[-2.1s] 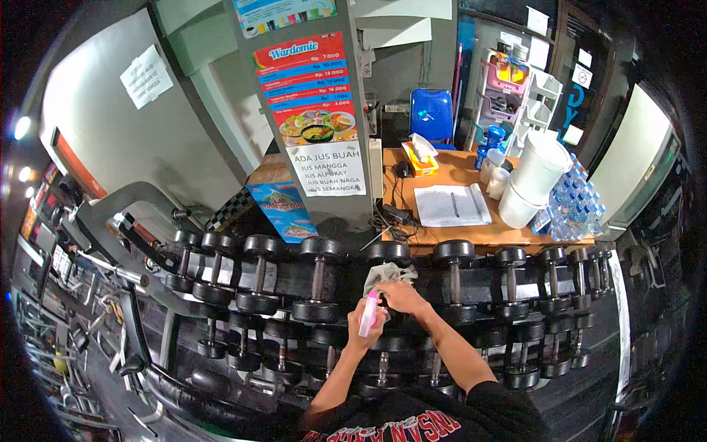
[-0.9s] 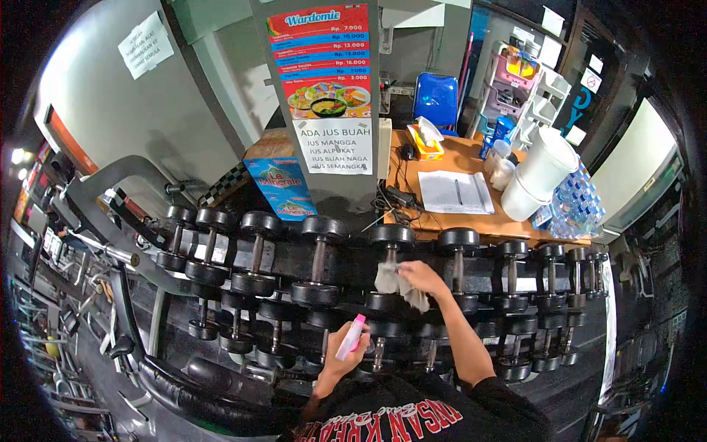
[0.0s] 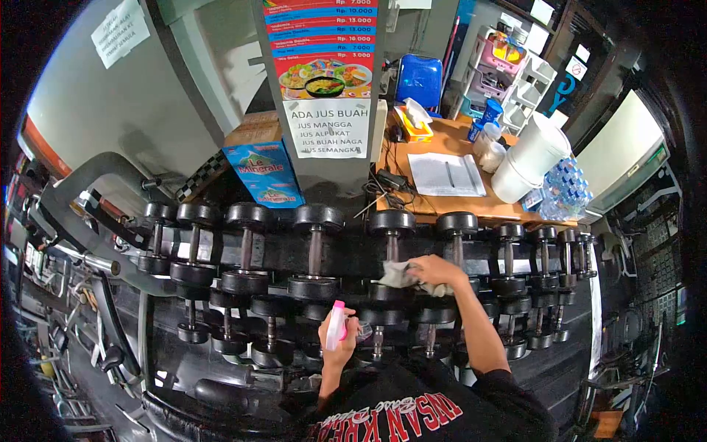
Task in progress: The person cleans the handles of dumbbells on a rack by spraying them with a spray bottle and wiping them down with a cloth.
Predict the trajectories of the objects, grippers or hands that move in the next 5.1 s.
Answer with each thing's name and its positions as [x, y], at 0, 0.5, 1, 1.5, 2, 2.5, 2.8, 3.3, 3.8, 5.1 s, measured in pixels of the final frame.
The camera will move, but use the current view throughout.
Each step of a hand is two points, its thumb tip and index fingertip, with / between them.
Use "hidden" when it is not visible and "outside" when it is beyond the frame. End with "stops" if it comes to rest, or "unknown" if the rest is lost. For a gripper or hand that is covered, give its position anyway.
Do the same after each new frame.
clear spray bottle with pink nozzle: [339, 326] [347, 327] [358, 327] [370, 344] [368, 343] [361, 339] [359, 350] [344, 386] [344, 403] [384, 380]
grey cleaning cloth: [404, 277] [409, 274] [379, 272] [366, 252] [367, 273] [400, 287] [370, 276] [390, 294] [418, 315] [416, 314]
left hand: [354, 315]/[352, 310] [362, 317]/[360, 312] [375, 318]/[373, 311] [388, 335]/[387, 328] [384, 336]/[383, 330] [375, 331]/[374, 326] [375, 341]/[373, 334] [358, 378]/[359, 373] [362, 399]/[361, 395] [398, 369]/[396, 365]
right hand: [409, 270]/[411, 269] [402, 272]/[405, 270] [380, 274]/[377, 268] [367, 260]/[366, 252] [367, 281]/[364, 273] [399, 301]/[392, 291] [355, 306]/[354, 301] [401, 311]/[387, 308] [423, 312]/[430, 304] [432, 304]/[426, 294]

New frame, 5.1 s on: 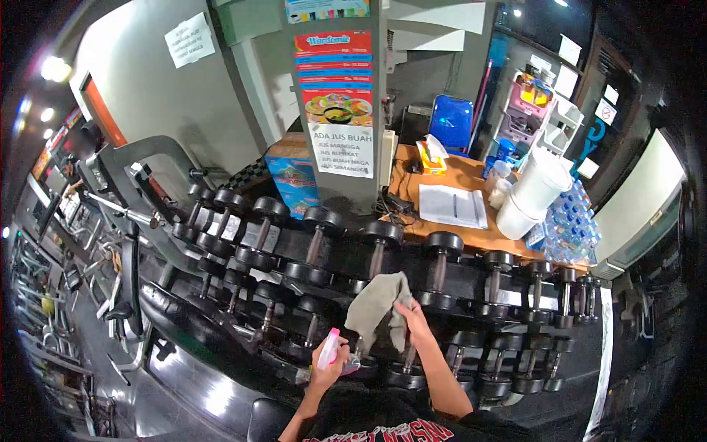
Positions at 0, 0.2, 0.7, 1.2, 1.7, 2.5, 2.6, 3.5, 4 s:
clear spray bottle with pink nozzle: [331, 350] [323, 343] [313, 323] [300, 319] [298, 318] [309, 320] [308, 319] [308, 320] [303, 316]
grey cleaning cloth: [379, 306] [373, 290] [381, 287] [370, 284] [367, 281] [387, 311] [393, 284] [363, 272] [355, 287]
left hand: [346, 344]/[345, 340] [338, 335]/[337, 331] [328, 318]/[328, 313] [316, 313]/[316, 310] [312, 311]/[313, 307] [324, 314]/[325, 311] [324, 314]/[324, 311] [322, 314]/[323, 311] [315, 309]/[316, 305]
right hand: [393, 299]/[393, 291] [392, 286]/[396, 280] [392, 290]/[395, 278] [341, 293]/[339, 287] [347, 289]/[342, 285] [399, 302]/[403, 296] [393, 288]/[400, 277] [369, 283]/[364, 268] [338, 294]/[340, 291]

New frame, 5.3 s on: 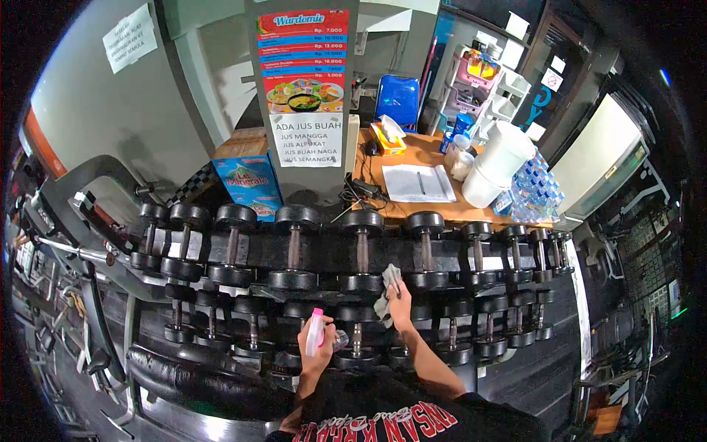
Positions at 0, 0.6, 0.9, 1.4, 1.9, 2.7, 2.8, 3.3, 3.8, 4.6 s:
clear spray bottle with pink nozzle: [318, 333] [307, 335] [312, 334] [329, 336] [348, 355] [347, 358] [343, 360] [339, 360] [345, 351] [335, 345]
grey cleaning cloth: [388, 291] [347, 287] [364, 285] [394, 333] [395, 341] [355, 310] [337, 315] [343, 314] [376, 313] [383, 320]
left hand: [332, 322]/[330, 318] [320, 323]/[317, 320] [324, 324]/[321, 319] [348, 332]/[337, 317] [364, 356]/[355, 346] [361, 354]/[353, 347] [356, 356]/[349, 349] [350, 357]/[346, 354] [357, 346]/[352, 341] [345, 339]/[341, 334]
right hand: [391, 283]/[392, 276] [334, 303]/[334, 297] [355, 297]/[354, 293] [399, 320]/[401, 310] [407, 329]/[397, 327] [361, 321]/[351, 309] [343, 317]/[335, 307] [348, 321]/[341, 313] [376, 319]/[381, 306] [381, 320]/[385, 315]

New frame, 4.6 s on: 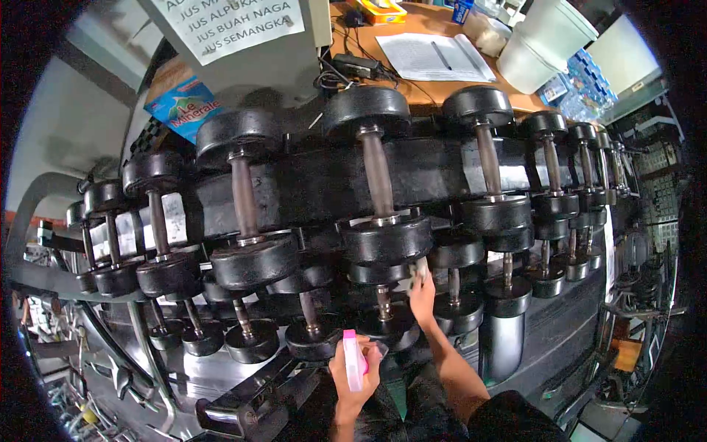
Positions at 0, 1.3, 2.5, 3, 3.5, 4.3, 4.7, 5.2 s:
grey cleaning cloth: [419, 271] hidden hidden hidden [397, 278] [400, 288] [342, 293] [438, 287]
right hand: [417, 271]/[420, 261] [396, 227]/[393, 214] [404, 228]/[399, 216] [408, 231]/[402, 219] [411, 279]/[402, 271] [414, 281]/[407, 282] [363, 275]/[355, 275] [449, 280]/[438, 274]

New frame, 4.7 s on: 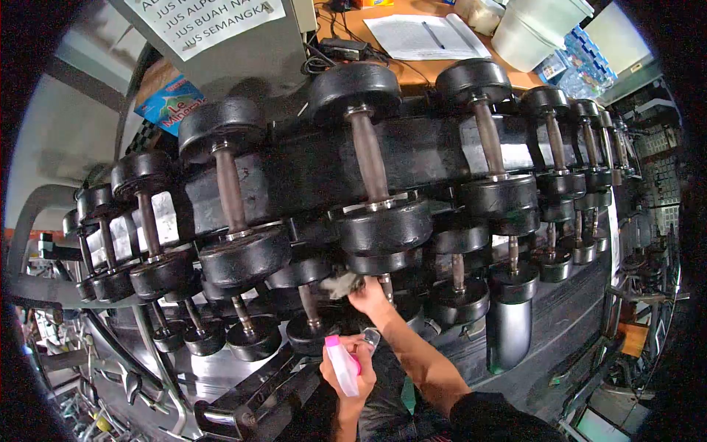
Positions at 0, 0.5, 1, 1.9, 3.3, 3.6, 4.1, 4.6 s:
grey cleaning cloth: [341, 285] [441, 274] [336, 270] [420, 259] [414, 274] [408, 268] [396, 263] [382, 258]
left hand: [362, 339]/[353, 341] [371, 341]/[363, 341] [374, 346]/[368, 346] [352, 339]/[348, 342] [364, 338]/[356, 336] [360, 337]/[352, 333] [357, 337]/[349, 335] [375, 343]/[369, 341]
right hand: [362, 265]/[355, 265] [453, 267]/[441, 260] [347, 281]/[338, 275] [418, 261]/[417, 256] [419, 266]/[416, 262] [409, 275]/[406, 265] [336, 272]/[336, 269] [400, 260]/[394, 247]

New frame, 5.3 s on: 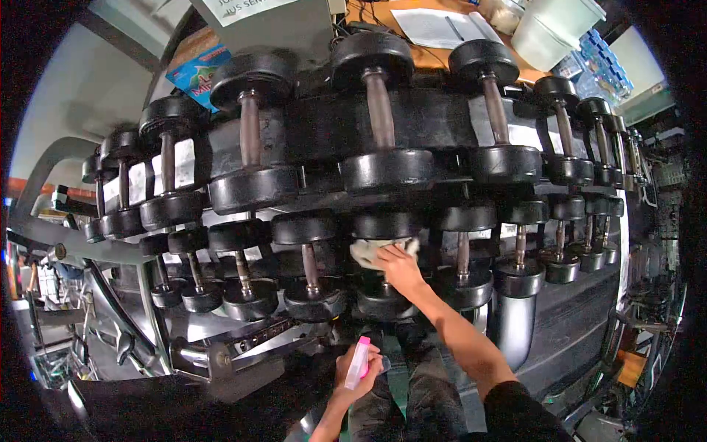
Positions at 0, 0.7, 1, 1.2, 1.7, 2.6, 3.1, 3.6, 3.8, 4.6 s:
clear spray bottle with pink nozzle: [359, 364] [350, 372] [357, 369] [353, 365] [354, 362] [346, 366] [340, 366] [345, 367] [350, 370] [341, 374]
grey cleaning cloth: [376, 253] [381, 259] [405, 279] [412, 264] [389, 276] [422, 273] [412, 277] [383, 272] [394, 282] [400, 296]
left hand: [379, 357]/[374, 351] [371, 366]/[367, 364] [373, 366]/[372, 360] [369, 359]/[368, 352] [369, 356]/[370, 356] [367, 360]/[362, 353] [360, 361]/[358, 358] [364, 363]/[363, 360] [370, 364]/[368, 360] [364, 367]/[359, 362]
right hand: [388, 266]/[374, 257] [387, 273]/[370, 269] [414, 271]/[402, 264] [417, 251]/[413, 238] [393, 269]/[379, 266] [429, 268]/[428, 265] [410, 289]/[402, 284] [355, 291]/[353, 284] [396, 294]/[391, 287] [415, 298]/[422, 277]

